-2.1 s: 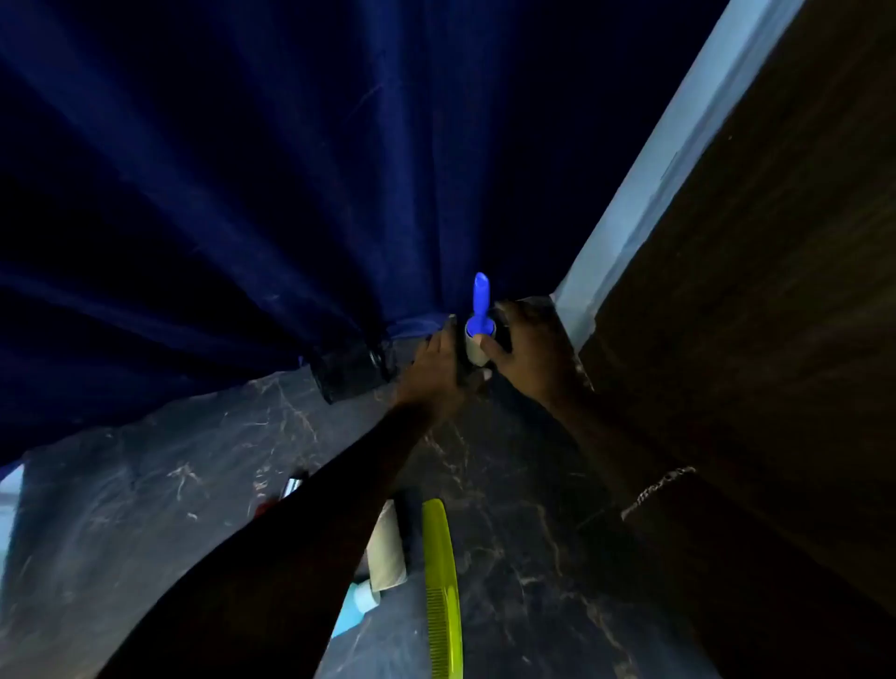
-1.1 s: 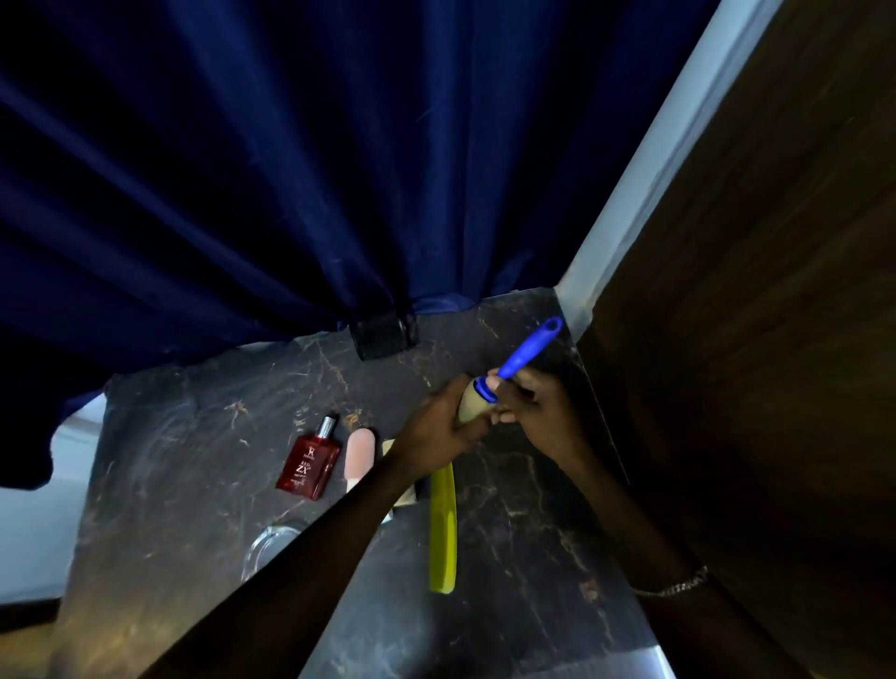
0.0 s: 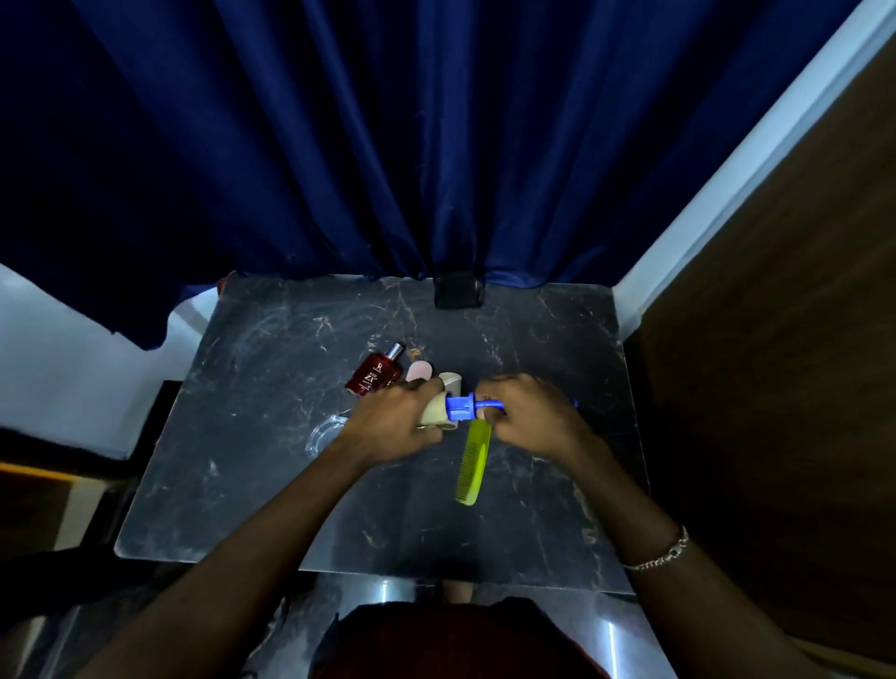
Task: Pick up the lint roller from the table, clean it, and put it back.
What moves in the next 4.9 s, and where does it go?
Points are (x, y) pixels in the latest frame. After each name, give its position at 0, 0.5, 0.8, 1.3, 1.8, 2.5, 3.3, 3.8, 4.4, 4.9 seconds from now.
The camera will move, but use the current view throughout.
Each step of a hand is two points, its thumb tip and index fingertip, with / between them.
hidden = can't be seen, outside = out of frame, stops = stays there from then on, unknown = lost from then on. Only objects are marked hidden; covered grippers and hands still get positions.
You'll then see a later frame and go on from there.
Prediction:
blue lint roller handle: (479, 406) (449, 405) (402, 402) (211, 444) (31, 553) (164, 588) (104, 598) (34, 597) (212, 467) (435, 399)
beige lint roll: (431, 410) (373, 416) (320, 428) (171, 498) (97, 619) (210, 619) (255, 590) (255, 590) (255, 590) hidden
left hand: (442, 429)/(441, 390) (374, 436)/(377, 397) (315, 447)/(305, 418) (124, 530)/(108, 508) (37, 640)/(22, 630) (151, 630)/(143, 634) (60, 650)/(33, 636) outside (151, 499)/(133, 442) (381, 429)/(370, 383)
right hand: (496, 413)/(485, 403) (474, 408)/(473, 407) (425, 410)/(420, 412) (231, 454)/(234, 456) (55, 562)/(66, 564) (180, 599)/(187, 595) (125, 608)/(131, 603) (61, 606)/(58, 609) (224, 485)/(232, 485) (441, 426)/(442, 420)

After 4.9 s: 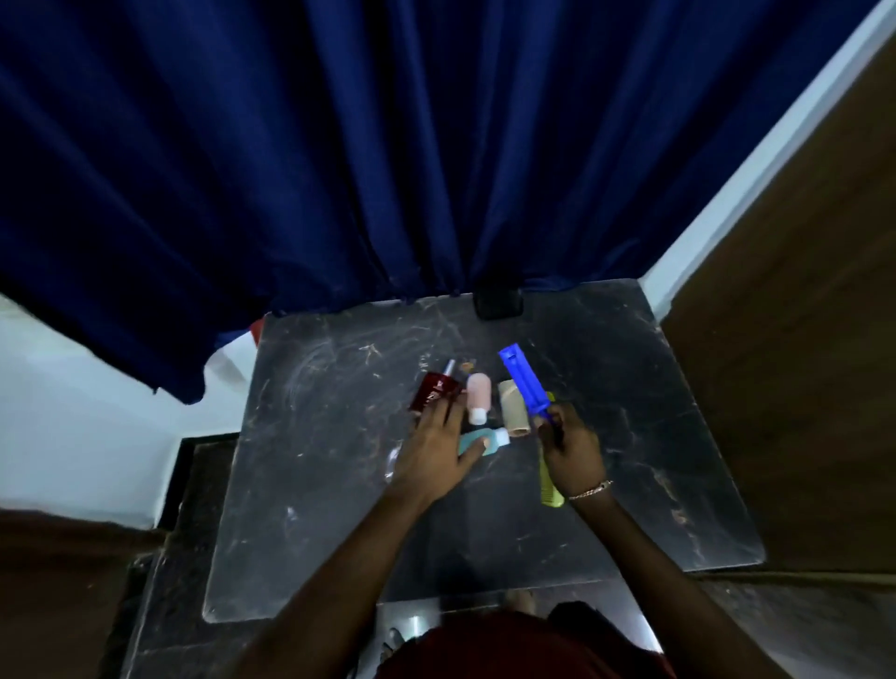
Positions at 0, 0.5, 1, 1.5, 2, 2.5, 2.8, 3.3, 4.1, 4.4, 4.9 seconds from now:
blue lint roller handle: (535, 399) (596, 376) (602, 374) (590, 390) (561, 408) (547, 415) (535, 424) (539, 416) (540, 400) (562, 411) (629, 385)
beige lint roll: (514, 407) (524, 400) (531, 386) (508, 379) (464, 408) (470, 422) (486, 427) (500, 420) (506, 417) (531, 412) (610, 361)
left hand: (484, 437)/(460, 395) (536, 402)/(509, 391) (546, 395)/(524, 392) (522, 393)/(513, 362) (479, 412)/(476, 386) (485, 411)/(484, 399) (492, 420)/(492, 408) (509, 406)/(505, 398) (516, 441)/(510, 409) (533, 435)/(534, 405) (561, 428)/(551, 373)
right hand: (544, 425)/(543, 419) (603, 394)/(605, 389) (609, 388)/(610, 384) (605, 406)/(602, 397) (577, 415)/(565, 408) (556, 421)/(547, 419) (540, 430)/(529, 422) (537, 423)/(527, 421) (577, 390)/(558, 384) (577, 414)/(579, 417) (636, 402)/(632, 408)

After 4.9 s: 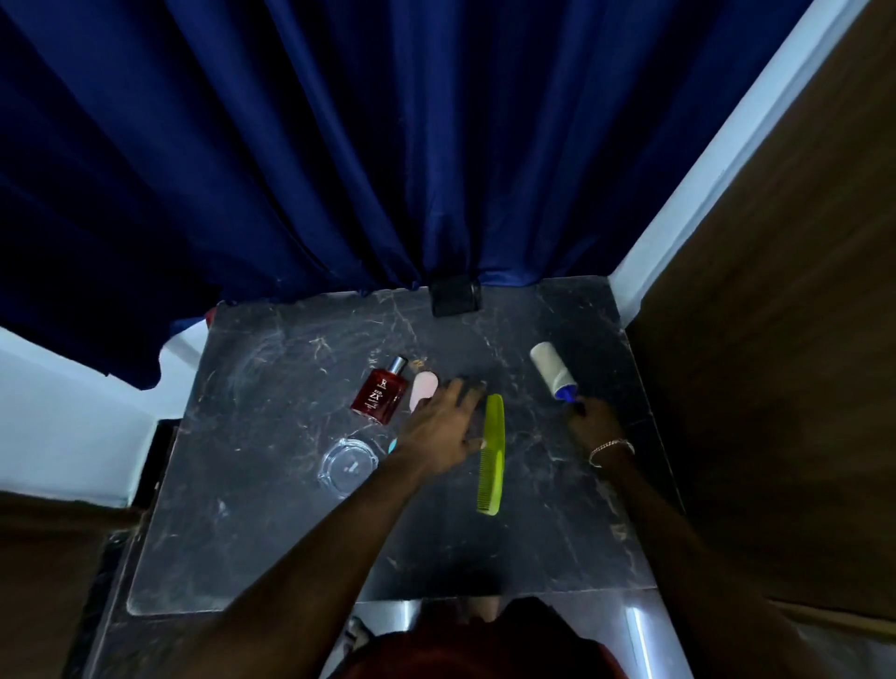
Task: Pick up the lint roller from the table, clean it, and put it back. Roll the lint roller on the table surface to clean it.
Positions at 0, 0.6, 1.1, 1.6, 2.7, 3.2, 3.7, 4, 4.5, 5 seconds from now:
blue lint roller handle: (567, 393) (607, 371) (530, 372) (563, 362) (498, 377) (606, 362) (551, 360) (491, 373) (546, 360) (612, 365)
beige lint roll: (552, 367) (607, 346) (523, 347) (555, 337) (485, 351) (603, 335) (547, 333) (479, 348) (538, 334) (609, 336)
left hand: (483, 439)/(479, 380) (473, 516)/(471, 452) (458, 540)/(457, 469) stops
right hand: (572, 412)/(570, 417) (604, 383)/(619, 383) (534, 383)/(543, 380) (562, 370)/(571, 379) (506, 388)/(514, 385) (602, 377)/(616, 380) (551, 373)/(561, 376) (498, 385)/(506, 382) (547, 374)/(557, 374) (609, 380)/(615, 384)

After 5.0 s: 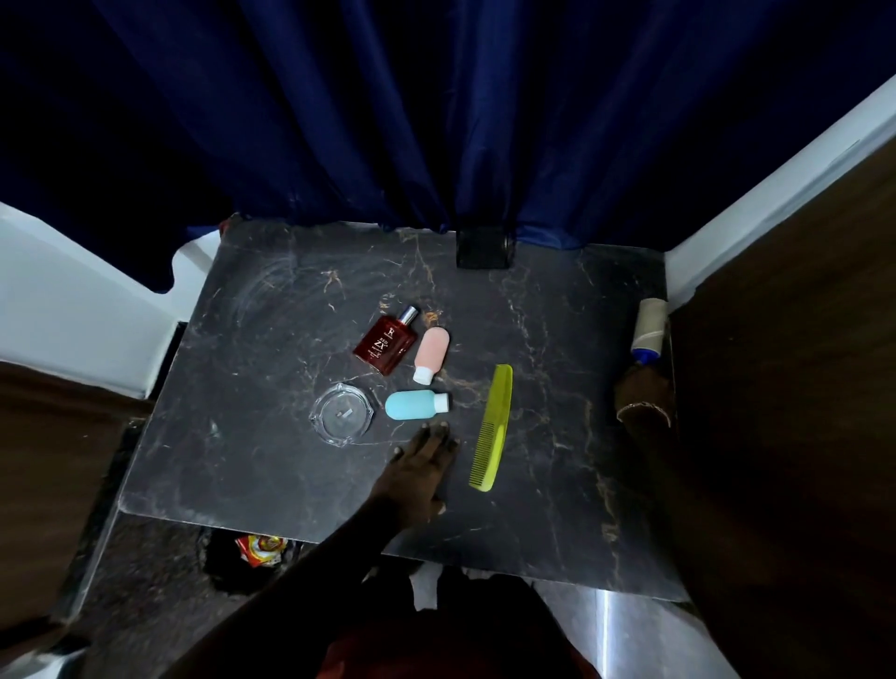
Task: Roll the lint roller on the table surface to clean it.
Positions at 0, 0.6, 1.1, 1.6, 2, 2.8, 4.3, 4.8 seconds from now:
blue lint roller handle: (645, 357) (526, 344) (507, 353) (449, 411) (445, 405) (585, 260) (604, 241) (606, 241)
beige lint roll: (650, 325) (520, 312) (495, 321) (435, 367) (420, 396) (564, 294) (590, 267) (591, 265)
left hand: (442, 506)/(452, 435) (442, 505)/(451, 436) (441, 490)/(444, 442) (398, 417)/(419, 359) (420, 422)/(422, 385) (572, 308)/(576, 287) (583, 284)/(586, 268) (574, 307)/(564, 276)
right hand: (638, 374)/(644, 378) (527, 356)/(536, 362) (509, 366)/(521, 368) (449, 426)/(459, 423) (453, 429)/(463, 408) (565, 281)/(578, 272) (596, 250)/(610, 244) (591, 307)/(638, 279)

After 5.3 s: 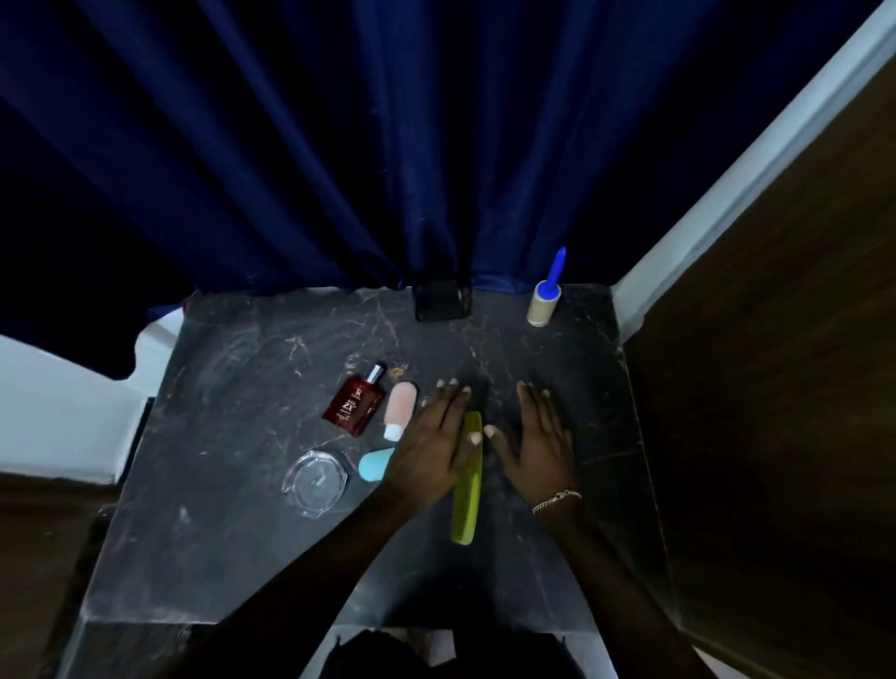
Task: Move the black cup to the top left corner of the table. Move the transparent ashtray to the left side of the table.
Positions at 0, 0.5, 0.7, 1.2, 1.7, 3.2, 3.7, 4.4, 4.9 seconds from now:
black cup: (441, 300) (441, 300) (441, 300) (441, 300) (441, 300) (266, 329) (208, 323) (204, 318) (202, 320)
left hand: (473, 431)/(463, 390) (383, 461)/(371, 416) (345, 465)/(334, 418) (271, 470)/(267, 422) (323, 414)/(317, 376) (264, 362)/(249, 323) (201, 351)/(180, 312) (198, 345)/(175, 304) (194, 385)/(161, 349)
right hand: (493, 428)/(525, 386) (420, 446)/(453, 400) (382, 453)/(418, 411) (313, 468)/(352, 426) (356, 419)/(392, 384) (265, 345)/(272, 317) (209, 344)/(224, 312) (198, 342)/(216, 302) (227, 375)/(251, 325)

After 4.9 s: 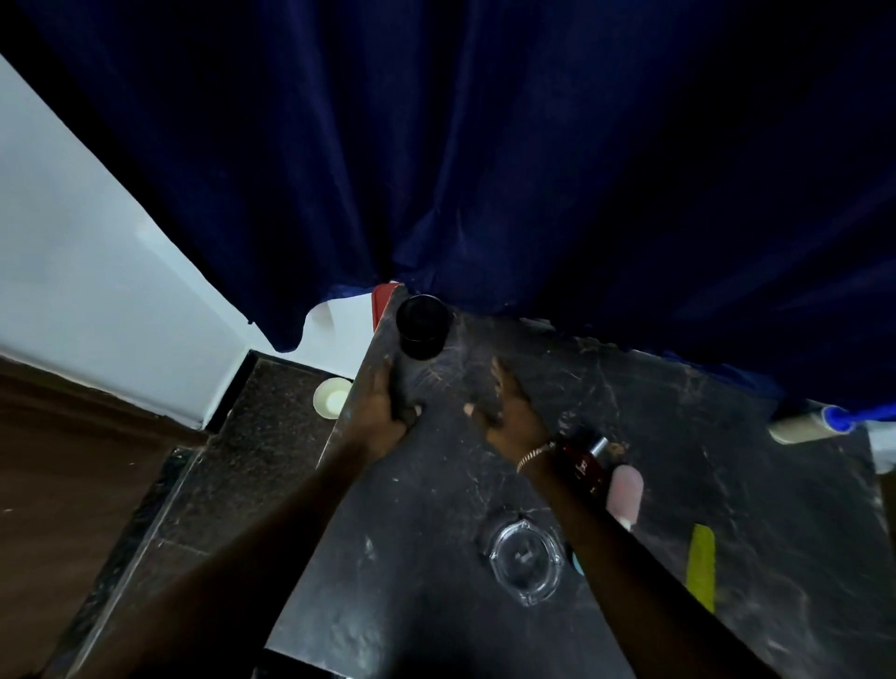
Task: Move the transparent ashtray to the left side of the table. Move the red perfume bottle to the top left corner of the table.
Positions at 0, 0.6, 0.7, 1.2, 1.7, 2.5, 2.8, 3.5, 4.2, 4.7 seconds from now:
transparent glass ashtray: (526, 560) (526, 560) (524, 558) (525, 555) (505, 546) (404, 433) (393, 417) stops
left hand: (421, 406)/(388, 353) (496, 562)/(495, 511) (504, 564)/(502, 526) (528, 562)/(512, 532) (492, 559)/(487, 540) (376, 437)/(380, 428) (367, 421)/(367, 405) (366, 412)/(366, 398) (387, 441)/(382, 411) (525, 491)/(518, 448)
right hand: (467, 410)/(497, 357) (556, 576)/(570, 540) (561, 577)/(570, 550) (563, 580)/(566, 552) (538, 573)/(551, 534) (427, 443)/(449, 406) (414, 424)/(434, 394) (415, 413)/(423, 401) (456, 452)/(481, 420) (575, 497)/(600, 471)

